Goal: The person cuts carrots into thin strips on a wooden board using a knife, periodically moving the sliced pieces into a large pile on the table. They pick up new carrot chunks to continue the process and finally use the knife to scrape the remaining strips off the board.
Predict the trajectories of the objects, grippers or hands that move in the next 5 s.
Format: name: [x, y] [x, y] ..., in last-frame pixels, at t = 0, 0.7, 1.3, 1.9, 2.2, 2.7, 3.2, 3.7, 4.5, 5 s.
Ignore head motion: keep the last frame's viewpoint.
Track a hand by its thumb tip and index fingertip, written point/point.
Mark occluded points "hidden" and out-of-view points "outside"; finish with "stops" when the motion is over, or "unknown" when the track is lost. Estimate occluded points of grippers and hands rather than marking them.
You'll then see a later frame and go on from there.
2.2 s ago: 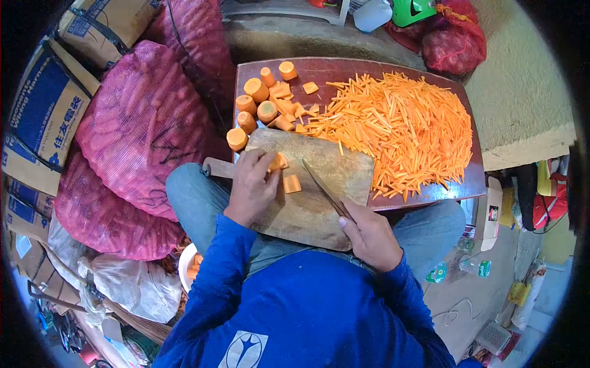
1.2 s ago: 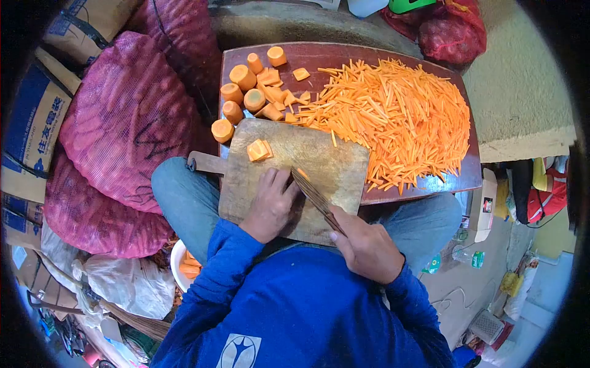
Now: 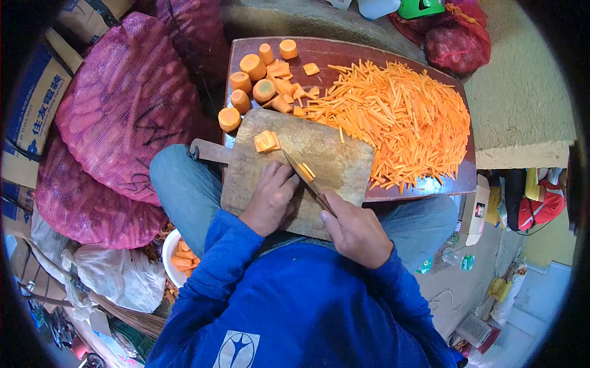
kitchen knife with wooden handle: [312, 188] [315, 195] [306, 192] [323, 193] [316, 202] [318, 207] [377, 141] [343, 179] [344, 179] [334, 192]
flat carrot slab: [305, 172] [306, 181] [300, 177] [317, 180] [316, 178] [316, 178] hidden hidden hidden hidden
flat carrot slab: hidden hidden hidden hidden hidden hidden hidden hidden [305, 166] [322, 174]
left hand: [290, 196]/[299, 177] [289, 197]/[293, 178] [290, 194]/[294, 180] [290, 181]/[290, 174] [301, 181]/[298, 155] [311, 159]/[310, 131] [272, 156]/[271, 128] [277, 157]/[277, 128] [299, 173]/[304, 153] [309, 199]/[318, 179]
right hand: [326, 217]/[324, 197] [328, 221]/[324, 201] [317, 218]/[319, 196] [333, 224]/[336, 196] [328, 231]/[329, 207] [326, 235]/[329, 211] [382, 162]/[383, 148] [353, 205]/[352, 186] [352, 202]/[349, 186] [342, 223]/[344, 194]

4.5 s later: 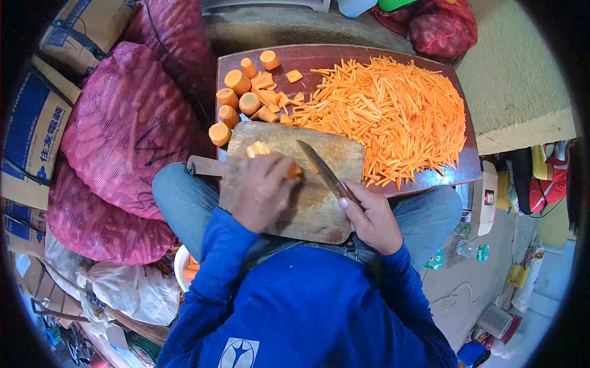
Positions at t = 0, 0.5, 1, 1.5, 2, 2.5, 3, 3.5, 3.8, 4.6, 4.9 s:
kitchen knife with wooden handle: [332, 180] [321, 194] [312, 185] [313, 191] [305, 184] [307, 189] [305, 188] [302, 185] [304, 186] [321, 181] [321, 198]
flat carrot slab: [292, 171] [312, 177] [311, 178] [311, 179] [307, 174] [306, 174] [306, 174] [306, 176] [307, 176] [305, 179] [308, 174]
left hand: [288, 179]/[289, 159] [302, 204]/[308, 183] [301, 199]/[307, 183] [299, 202]/[305, 184] [298, 201]/[303, 182] [299, 202]/[302, 186] [298, 201]/[300, 186] [299, 202]/[301, 188] [299, 200]/[300, 187] [294, 194]/[296, 185] [263, 170]/[255, 144]
right hand: [341, 202]/[338, 187] [332, 225]/[332, 195] [322, 216]/[323, 188] [323, 221]/[323, 192] [318, 214]/[317, 188] [319, 219]/[318, 193] [319, 220]/[318, 194] [316, 212]/[314, 188] [317, 212]/[315, 188] [335, 210]/[334, 187] [341, 222]/[338, 203]

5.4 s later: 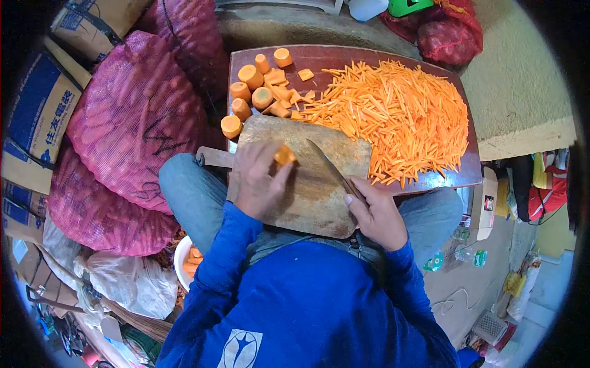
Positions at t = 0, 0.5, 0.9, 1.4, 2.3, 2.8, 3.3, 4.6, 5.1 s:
kitchen knife with wooden handle: [337, 176] [329, 190] [325, 188] [317, 186] [314, 188] [314, 190] [328, 189] [308, 173] [304, 172]
stack of carrot slices: [274, 147] [277, 148] [277, 148] [277, 148] [277, 148] [277, 148] [278, 150] [298, 158] [298, 158]
flat carrot slab: [285, 156] [314, 171] [314, 170] [313, 171] [312, 172] [311, 172] [313, 167] hidden hidden
left hand: [286, 166]/[282, 142] [306, 195]/[312, 173] [304, 193]/[312, 172] [300, 196]/[310, 176] [298, 197]/[305, 177] [297, 196]/[304, 178] [276, 162]/[275, 145] [289, 185]/[293, 165] [288, 185]/[293, 168]
right hand: [347, 198]/[347, 181] [341, 221]/[342, 197] [334, 217]/[336, 195] [326, 214]/[329, 194] [327, 214]/[325, 196] [324, 212]/[324, 194] [350, 211]/[346, 197] [317, 197]/[319, 180] [317, 199]/[319, 182]

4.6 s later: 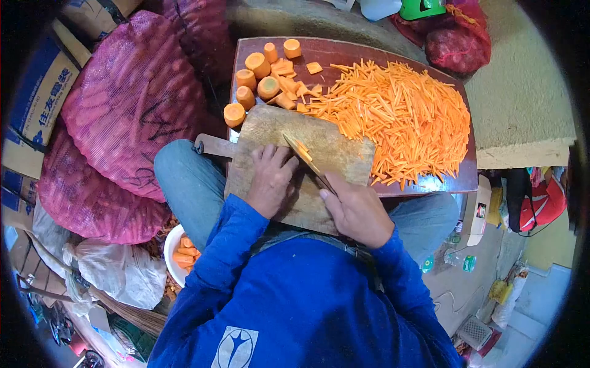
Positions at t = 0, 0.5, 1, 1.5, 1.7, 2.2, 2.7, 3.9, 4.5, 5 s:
kitchen knife with wooden handle: [313, 168] [310, 168] [310, 172] [308, 169] [308, 165] [307, 169] [316, 185] [338, 152] [326, 159] [328, 160]
left hand: [290, 179]/[297, 159] [290, 179]/[297, 163] [291, 176]/[294, 163] [289, 175]/[294, 162] [291, 173]/[295, 161] [289, 176]/[294, 161] [280, 154]/[278, 150] [293, 159]/[292, 152] [291, 159]/[290, 152] [295, 106]/[295, 93]
right hand: [321, 194]/[324, 176] [321, 196]/[324, 179] [320, 197]/[322, 181] [317, 193]/[320, 179] [317, 193]/[318, 179] [315, 191]/[317, 175] [330, 202]/[325, 181] [352, 178]/[356, 166] [349, 182]/[351, 176] [350, 165]/[351, 165]

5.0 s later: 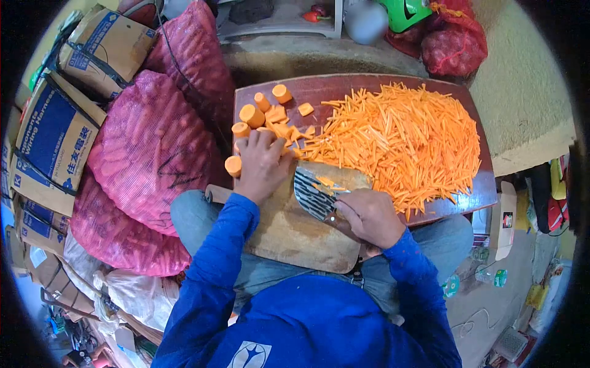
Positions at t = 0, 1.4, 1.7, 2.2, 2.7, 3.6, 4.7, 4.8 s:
kitchen knife with wooden handle: [322, 201] [326, 210] [326, 210] [326, 210] [326, 210] [322, 204] [339, 203] [338, 208]
handful of carrot offcuts: hidden [292, 117] [301, 131] [301, 174] [299, 202] [296, 203] [297, 211] [297, 211]
left hand: [286, 153]/[283, 142] [266, 152]/[261, 145] [279, 159]/[270, 141] [300, 192]/[297, 158] [296, 219]/[293, 187] [288, 218]/[288, 194] [283, 220]/[295, 202] [282, 222]/[293, 205]
right hand: [339, 206]/[342, 206] [290, 123]/[296, 116] [303, 139]/[315, 134] [299, 178]/[306, 181] [305, 188]/[306, 191] [331, 219]/[337, 208] [351, 232]/[353, 211] [347, 237]/[349, 214]

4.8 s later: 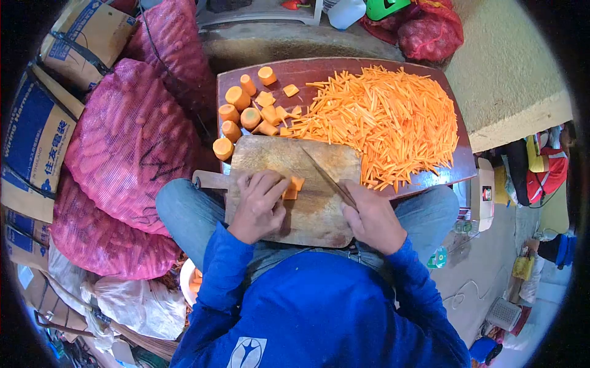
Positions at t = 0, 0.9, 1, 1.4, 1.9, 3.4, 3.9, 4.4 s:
kitchen knife with wooden handle: [332, 182] [311, 193] [310, 193] [308, 188] [301, 188] [299, 195] [305, 199] [331, 172]
handful of carrot offcuts: [292, 188] [299, 179] [298, 178] [304, 177] [300, 177] [295, 178] [264, 187] [295, 187]
left hand: [277, 201]/[289, 181] [292, 194]/[299, 179] [291, 195]/[297, 181] [295, 193]/[297, 179] [290, 194]/[292, 180] [284, 196]/[284, 184] [268, 195]/[260, 176] [298, 203]/[298, 186]
right hand: [345, 208]/[345, 185] [325, 222]/[325, 194] [325, 227]/[325, 197] [320, 216]/[319, 191] [315, 217]/[311, 191] [312, 220]/[307, 193] [321, 223]/[317, 196] [343, 196]/[344, 171]

